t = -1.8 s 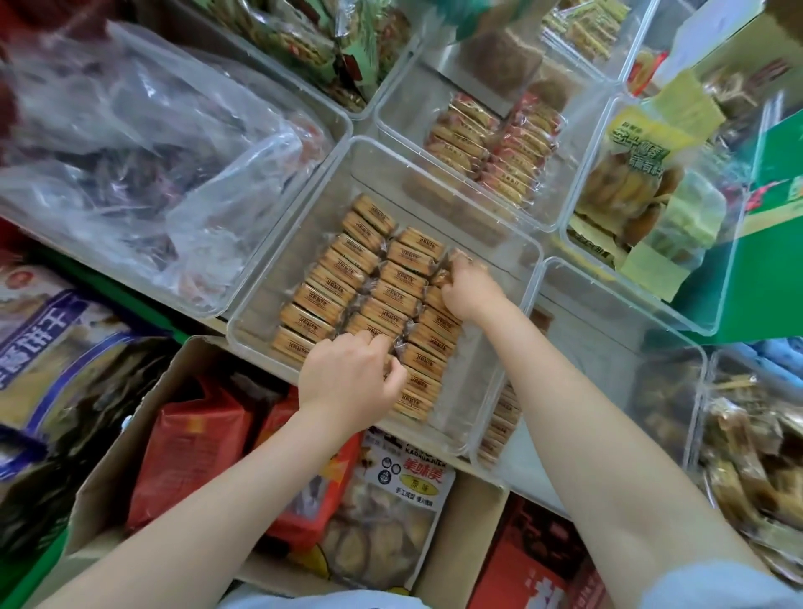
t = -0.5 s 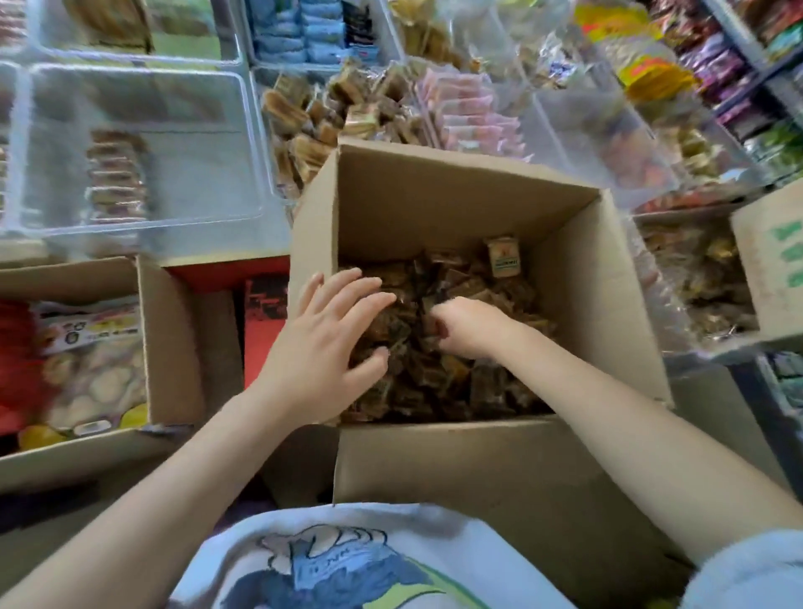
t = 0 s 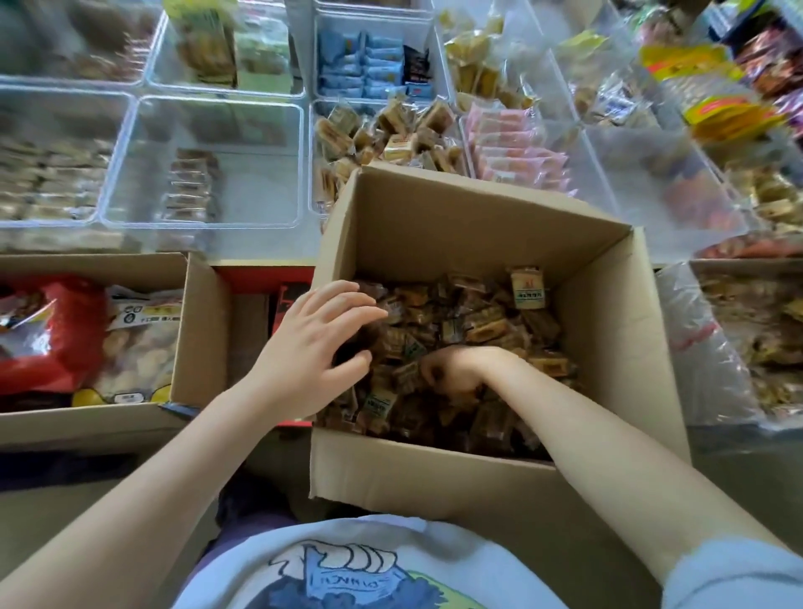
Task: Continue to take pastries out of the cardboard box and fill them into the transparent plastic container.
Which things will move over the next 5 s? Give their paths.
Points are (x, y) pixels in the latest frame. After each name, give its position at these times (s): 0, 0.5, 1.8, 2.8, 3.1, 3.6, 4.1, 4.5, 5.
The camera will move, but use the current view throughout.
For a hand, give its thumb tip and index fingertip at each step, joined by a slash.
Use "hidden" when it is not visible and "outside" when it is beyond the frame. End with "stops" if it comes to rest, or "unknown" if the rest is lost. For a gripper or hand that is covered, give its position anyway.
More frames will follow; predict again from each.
brown wrapped pastry: (433, 373) (399, 287) (223, 224) (228, 247) stops
brown wrapped pastry: hidden hidden hidden hidden hidden hidden (412, 247) (273, 154) (239, 207)
large cardboard box of pastries: (483, 339) (483, 339) (483, 339) (483, 339) (483, 339) (482, 344) (469, 329) stops
left hand: (371, 346)/(387, 312) (369, 319)/(377, 252) (121, 221)/(134, 222) (246, 264)/(277, 229) (324, 334)/(358, 291) (327, 326)/(358, 270) (321, 315)/(354, 257) (191, 250)/(193, 210) (144, 259)/(143, 210)
right hand: (443, 389)/(430, 391) (416, 267)/(384, 259) (228, 222)/(226, 214) (321, 175)/(327, 175) (416, 311)/(419, 311) (441, 358)/(439, 353) (419, 252)/(410, 249) (260, 118)/(251, 126) (217, 211)/(228, 203)

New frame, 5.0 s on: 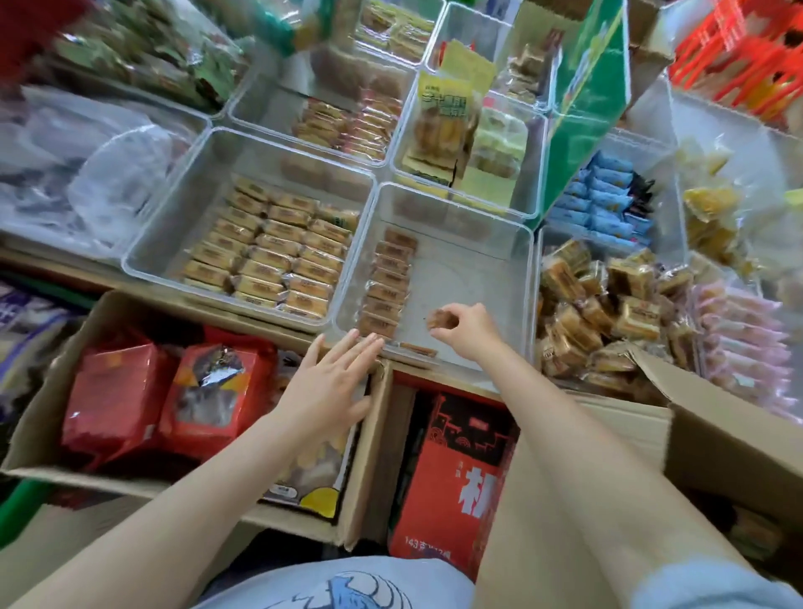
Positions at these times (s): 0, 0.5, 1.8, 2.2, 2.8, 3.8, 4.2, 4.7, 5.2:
brown wrapped pastry: (442, 320) (411, 334) (423, 335) stops
yellow pastry with green label: hidden hidden hidden outside (384, 297) (274, 286) hidden hidden hidden
large cardboard box of pastries: (703, 502) (703, 502) (668, 566) (655, 561) (656, 479) (656, 479) (656, 479) (656, 479) (656, 520)
left hand: (370, 387)/(381, 332) (369, 390)/(378, 334) outside (632, 547)/(630, 509) (255, 307)/(250, 289) (222, 285)/(225, 275) (293, 324)/(304, 310) outside/(672, 583) outside/(673, 582)
right hand: (430, 330)/(436, 318) (405, 325)/(418, 326) outside/(696, 574) outside/(745, 549) (398, 278)/(381, 292) (274, 305)/(287, 296) (354, 309)/(354, 311) (733, 563)/(714, 560) (614, 534)/(606, 488)

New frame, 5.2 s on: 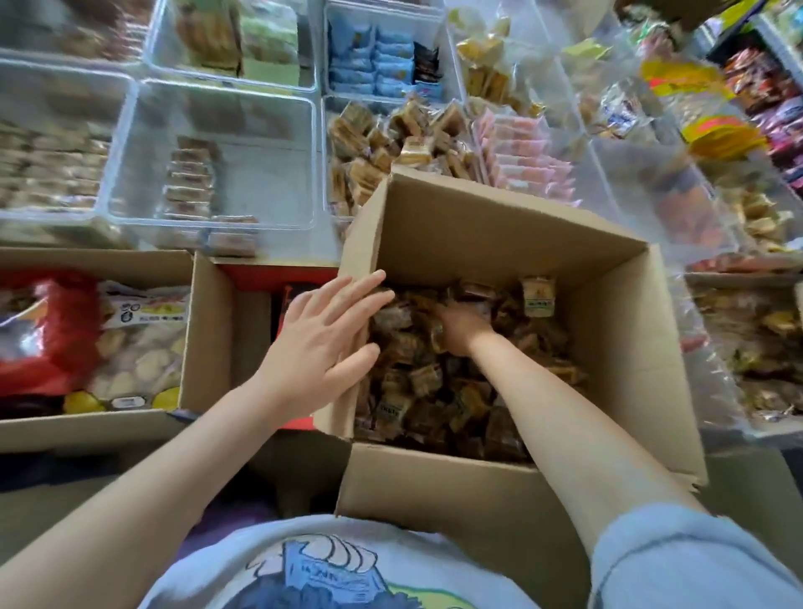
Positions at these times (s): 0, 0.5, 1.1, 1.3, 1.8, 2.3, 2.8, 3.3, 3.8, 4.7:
yellow pastry with green label: hidden hidden (173, 199) (31, 189) (51, 192) (62, 198) (71, 188) stops
large cardboard box of pastries: (502, 333) (505, 339) (538, 333) (538, 333) (538, 333) (538, 333) (538, 333) (519, 360) (513, 352) (547, 327)
left hand: (374, 338)/(394, 292) (377, 339)/(399, 293) (115, 187)/(119, 156) outside (12, 180)/(32, 178) (22, 200)/(48, 194) (191, 252)/(215, 245) (378, 305)/(379, 238) (377, 305)/(376, 241) (127, 155)/(145, 159)
right hand: (438, 333)/(431, 304) (446, 344)/(446, 331) (174, 220)/(172, 190) (47, 202)/(39, 180) (43, 189)/(46, 175) (52, 184)/(59, 182) (242, 177)/(239, 190) (426, 310)/(426, 313) (394, 346)/(398, 333) (193, 132)/(179, 206)

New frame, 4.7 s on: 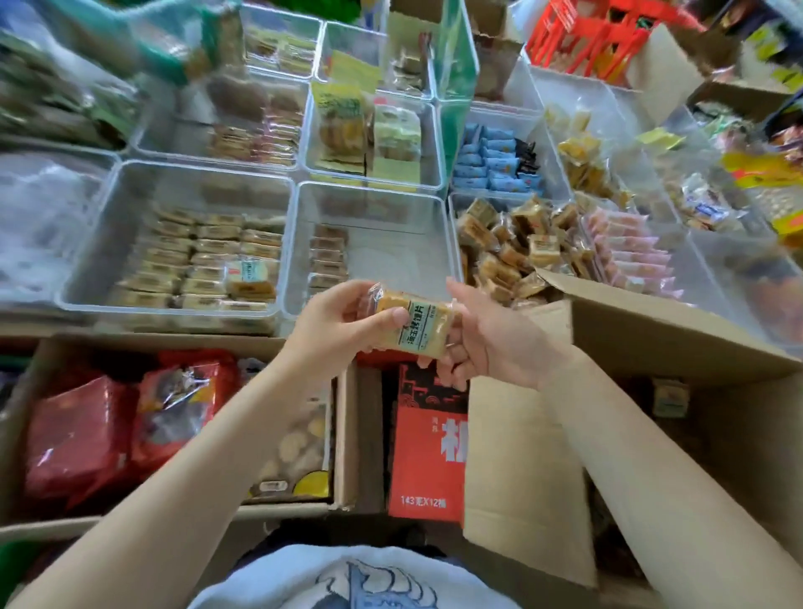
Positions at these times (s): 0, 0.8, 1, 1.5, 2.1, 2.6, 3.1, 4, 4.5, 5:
yellow pastry with green label: (251, 276) (251, 276) (251, 276) (243, 295) stops
yellow pastry with green label: (412, 324) (233, 264) (234, 270) (240, 280) (250, 278) stops
brown wrapped pastry: hidden hidden hidden hidden hidden hidden hidden (602, 322) (396, 282) (362, 300)
large cardboard box of pastries: (659, 439) (659, 439) (659, 439) (659, 439) (659, 439) (659, 439) (604, 433) (636, 430) stops
left hand: (409, 311)/(397, 301) (231, 277)/(225, 278) (238, 291)/(232, 287) (236, 295)/(221, 270) (214, 292)/(212, 268) (482, 396)/(490, 368) (603, 429)/(579, 361) (608, 349)/(587, 299) (348, 299)/(342, 280) (323, 355)/(323, 306)
right hand: (441, 280)/(408, 337) (247, 252)/(251, 263) (247, 258)/(247, 261) (241, 273)/(250, 267) (261, 270)/(257, 274) (586, 313)/(567, 316) (552, 415)/(540, 405) (614, 287)/(571, 323) (403, 286)/(408, 274) (366, 297)/(371, 292)

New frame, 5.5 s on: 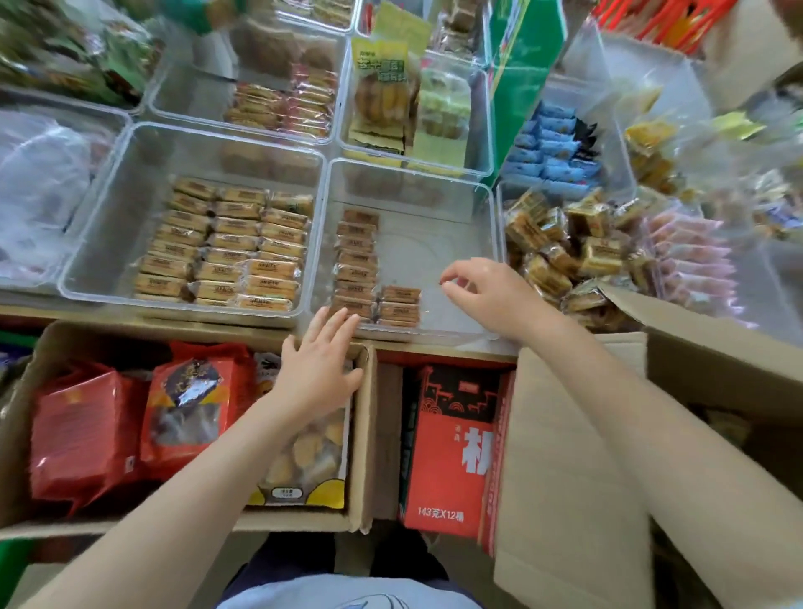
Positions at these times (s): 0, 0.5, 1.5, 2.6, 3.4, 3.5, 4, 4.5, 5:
yellow pastry with green label: hidden hidden (653, 405) (260, 222) (270, 253) stops
large cardboard box of pastries: (684, 465) (702, 504) (760, 525) (720, 484) (720, 484) (720, 484) outside (787, 521) (592, 356)
left hand: (359, 362)/(353, 308) (671, 471)/(639, 382) (687, 480)/(657, 391) (200, 348)/(196, 290) (365, 353)/(366, 322) (469, 380)/(468, 352) (671, 472)/(636, 371) (664, 470)/(632, 371) (609, 437)/(593, 366)
right hand: (446, 279)/(440, 281) (634, 428)/(637, 438) (691, 413)/(640, 437) (267, 230)/(276, 218) (463, 295)/(451, 299) (577, 316)/(560, 320) (618, 377)/(607, 376) (580, 419)/(577, 401) (744, 347)/(682, 382)

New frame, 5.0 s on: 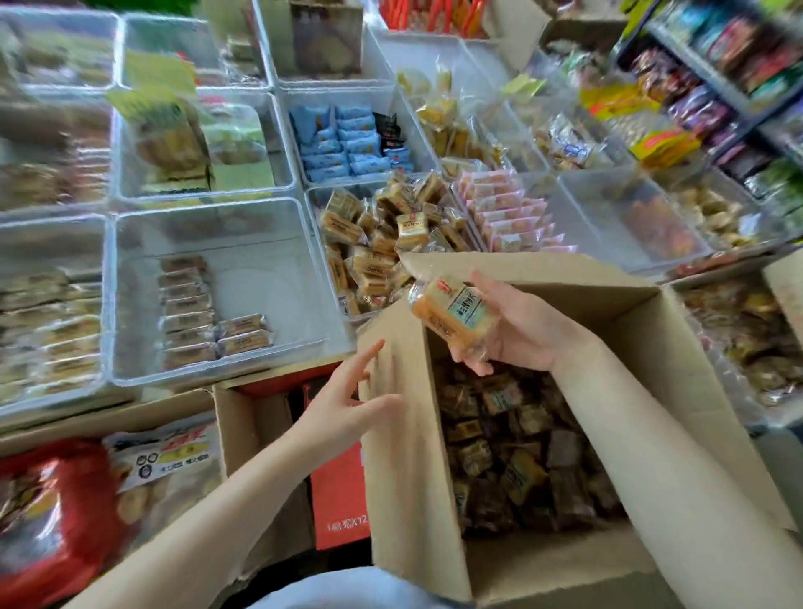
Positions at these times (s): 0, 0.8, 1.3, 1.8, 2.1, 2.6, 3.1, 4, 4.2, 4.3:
yellow pastry with green label: (453, 311) (10, 288) (51, 324) (58, 321) (62, 318) (68, 315) stops
yellow pastry with green label: hidden hidden hidden hidden hidden hidden hidden (451, 325) (343, 326) (273, 338)
large cardboard box of pastries: (558, 427) (558, 427) (558, 427) (558, 427) (558, 427) (558, 427) (561, 421) (538, 406) stops
left hand: (404, 393)/(386, 333) outside outside outside outside (274, 394)/(274, 360) (442, 406)/(414, 339) (398, 393)/(381, 344) (259, 388)/(269, 377) (182, 402)/(196, 393)
right hand: (463, 275)/(430, 322) (15, 295)/(14, 280) (14, 331)/(57, 297) (8, 342)/(56, 304) outside/(38, 321) (362, 317)/(376, 343) (450, 388)/(447, 373) (459, 295)/(416, 330) (333, 311)/(334, 330) (259, 326)/(282, 340)

